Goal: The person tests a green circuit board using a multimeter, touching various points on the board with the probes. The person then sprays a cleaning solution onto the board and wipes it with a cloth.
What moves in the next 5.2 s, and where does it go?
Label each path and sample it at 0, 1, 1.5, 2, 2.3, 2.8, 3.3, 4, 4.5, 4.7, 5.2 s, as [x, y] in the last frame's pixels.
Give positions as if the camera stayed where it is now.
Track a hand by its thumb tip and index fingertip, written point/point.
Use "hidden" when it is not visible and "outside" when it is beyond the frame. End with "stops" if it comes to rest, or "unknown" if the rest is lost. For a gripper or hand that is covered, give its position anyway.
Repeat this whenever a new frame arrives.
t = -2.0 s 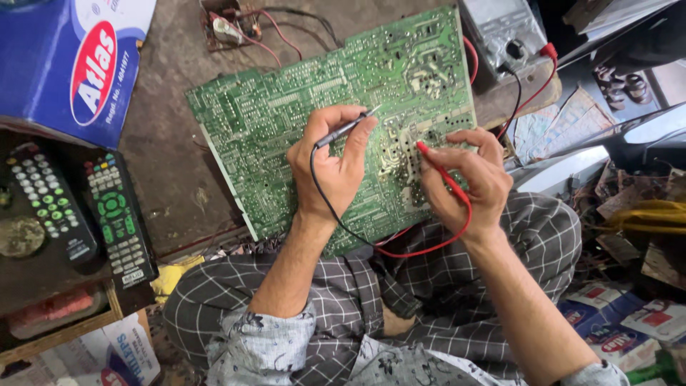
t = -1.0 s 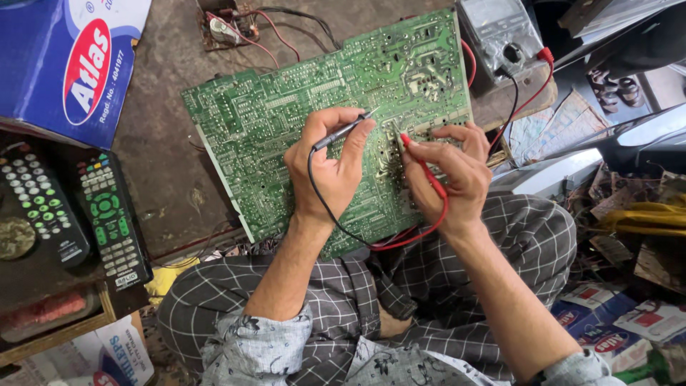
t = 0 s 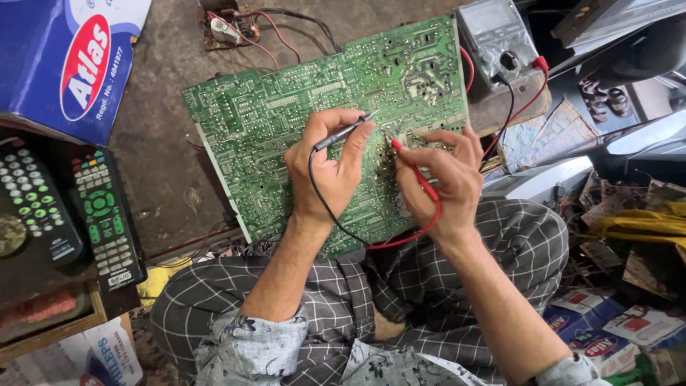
red multimeter probe: [412, 165] [410, 171] [405, 175] [403, 172] [404, 170] [404, 171] [422, 165] [433, 159] [439, 155] [436, 155] [435, 164]
right hand: [405, 161]/[408, 150] [400, 164]/[402, 156] [399, 164]/[401, 161] [394, 163]/[399, 158] [395, 162]/[400, 160] [399, 162]/[404, 162] [413, 155]/[418, 151] [413, 155]/[419, 155] [422, 153]/[428, 147] stops

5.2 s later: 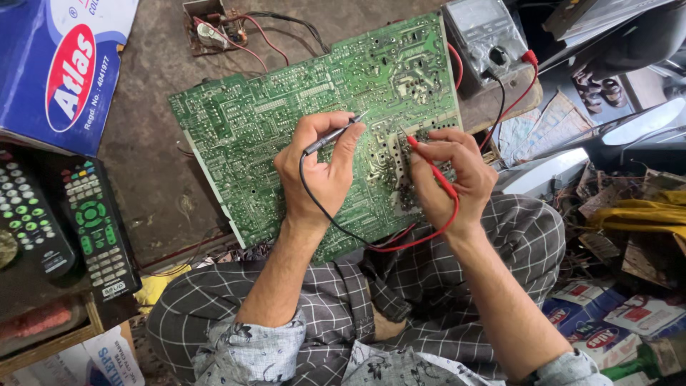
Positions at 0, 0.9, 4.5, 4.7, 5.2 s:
red multimeter probe: [429, 163] [404, 162] [431, 50] hidden hidden
wooden tool drawer: hidden hidden [422, 208] [422, 208] [408, 189]
right hand: [416, 155]/[420, 149] [399, 148]/[403, 141] [380, 279]/[377, 264] [370, 283]/[373, 270] [419, 190]/[427, 170]

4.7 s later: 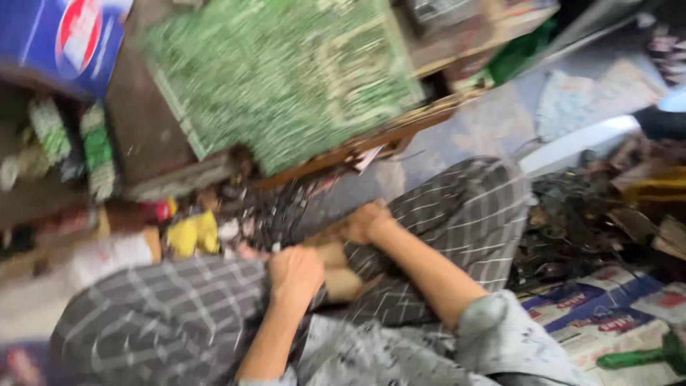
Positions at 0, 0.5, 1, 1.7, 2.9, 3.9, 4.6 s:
wooden tool drawer: [370, 145] [357, 131] [362, 164] [363, 163] [367, 167] [368, 168] [349, 146]
left hand: [310, 263]/[308, 270] [273, 183]/[266, 171] [274, 218]/[267, 202] [127, 232]/[124, 244] [131, 232]/[131, 245] [165, 217]/[161, 224] [289, 197]/[276, 184]
right hand: [331, 234]/[342, 225] [370, 134]/[377, 111] [391, 179]/[394, 155] [380, 189]/[382, 161] [415, 144]/[421, 139] [379, 155]/[387, 150] [391, 165]/[395, 143]

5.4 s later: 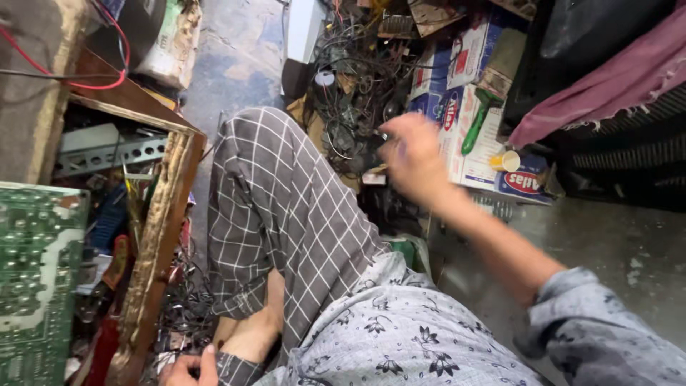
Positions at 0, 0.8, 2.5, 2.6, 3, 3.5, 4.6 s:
green-handled paintbrush: [488, 99] [299, 75] outside outside outside outside outside
left hand: [216, 338]/[203, 357] [205, 334]/[176, 307] [83, 377]/[115, 369] [86, 383]/[116, 375] [95, 385]/[121, 374] [108, 367]/[118, 363] [96, 381]/outside
right hand: [391, 147]/[390, 128] [344, 136]/[358, 100] outside unknown

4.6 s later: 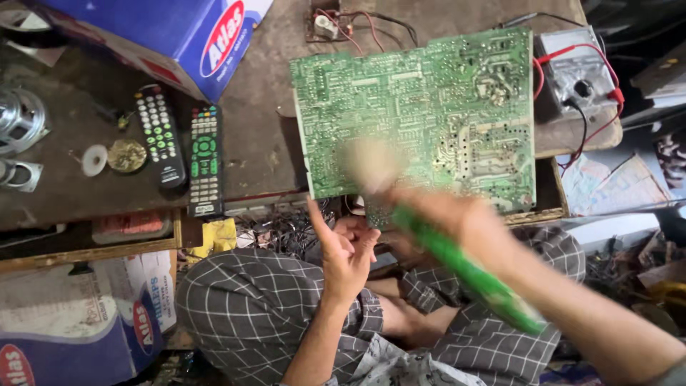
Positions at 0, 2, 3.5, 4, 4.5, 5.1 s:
green-handled paintbrush: [423, 223] hidden [420, 186] [390, 188] [658, 55] outside
left hand: [375, 234]/[308, 200] [374, 236]/[308, 200] [381, 232]/[319, 195] [385, 230]/[320, 192] [382, 234]/[316, 197] [377, 238]/[311, 200]

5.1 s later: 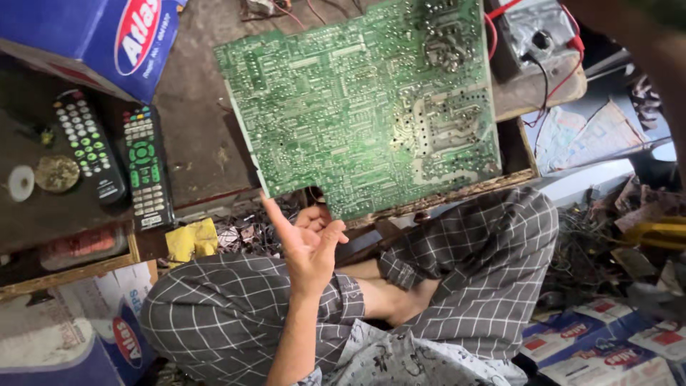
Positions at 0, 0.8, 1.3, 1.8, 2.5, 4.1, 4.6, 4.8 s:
red multimeter probe: [504, 9] [504, 9] [504, 9] [504, 9] [504, 9] outside hidden hidden
green-handled paintbrush: [656, 139] outside outside hidden hidden hidden hidden hidden
left hand: [338, 225]/[263, 194] [322, 269]/[293, 241] [358, 265]/[350, 261] [368, 262]/[359, 261] [399, 263]/[363, 232] [418, 246]/[395, 218] [418, 258]/[377, 218] [420, 262]/[380, 220]
right hand: [515, 24]/[517, 22] outside outside [628, 333]/[635, 350] [504, 222]/[531, 238] outside unknown

